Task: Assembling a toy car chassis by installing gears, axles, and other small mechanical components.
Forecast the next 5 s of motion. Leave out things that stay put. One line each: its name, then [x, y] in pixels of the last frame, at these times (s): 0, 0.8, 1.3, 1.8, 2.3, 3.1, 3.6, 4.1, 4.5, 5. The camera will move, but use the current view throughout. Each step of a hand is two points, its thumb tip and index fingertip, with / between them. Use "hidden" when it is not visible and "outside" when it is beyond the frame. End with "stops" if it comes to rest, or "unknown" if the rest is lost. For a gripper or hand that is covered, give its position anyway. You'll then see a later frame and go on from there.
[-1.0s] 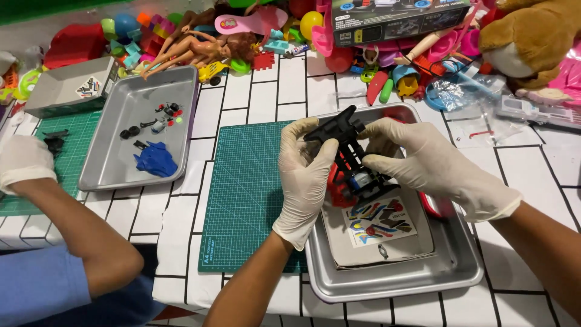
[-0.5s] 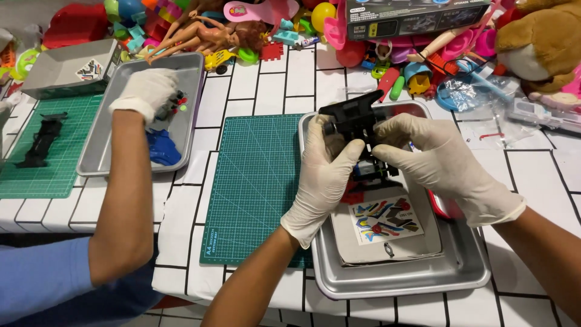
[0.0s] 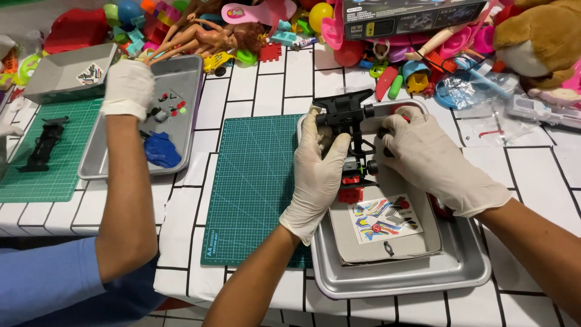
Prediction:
black toy car chassis: [352, 139] [363, 141] [362, 141] [364, 141] [367, 143] [365, 140] [381, 149] [373, 163] stops
left hand: [347, 133]/[326, 106] [355, 144]/[328, 104] [351, 140]/[334, 101] [353, 140]/[339, 101] [357, 142]/[345, 103] [358, 143]/[344, 120] [335, 153]/[358, 129] [360, 144]/[363, 129] [358, 149]/[366, 136] [360, 147]/[367, 136]
right hand: [385, 158]/[388, 142] [394, 132]/[399, 111] [390, 130]/[395, 117] [393, 131]/[397, 115] [388, 132]/[402, 118] [383, 132]/[401, 106] [392, 129]/[394, 112] [380, 144]/[378, 131] stops

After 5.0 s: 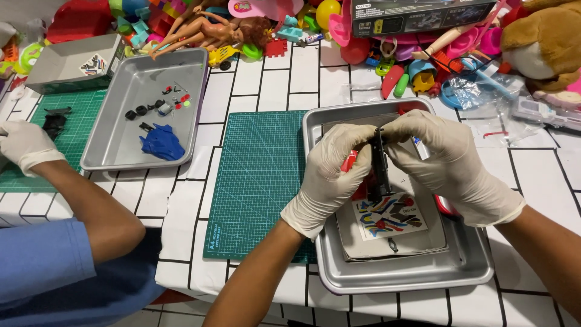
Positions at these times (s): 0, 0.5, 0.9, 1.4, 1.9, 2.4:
black toy car chassis: [379, 163] [376, 149] [372, 146] [373, 148] [374, 152] [364, 147]
left hand: [367, 144]/[375, 133] [384, 162]/[379, 115] [366, 146]/[362, 118] [359, 140]/[366, 127] [373, 150]/[362, 124] [360, 134]/[346, 104]
right hand: [387, 142]/[384, 131] [385, 136]/[387, 120] [391, 144]/[393, 130] [389, 142]/[394, 135] [395, 136]/[404, 126] [374, 171]/[370, 151]

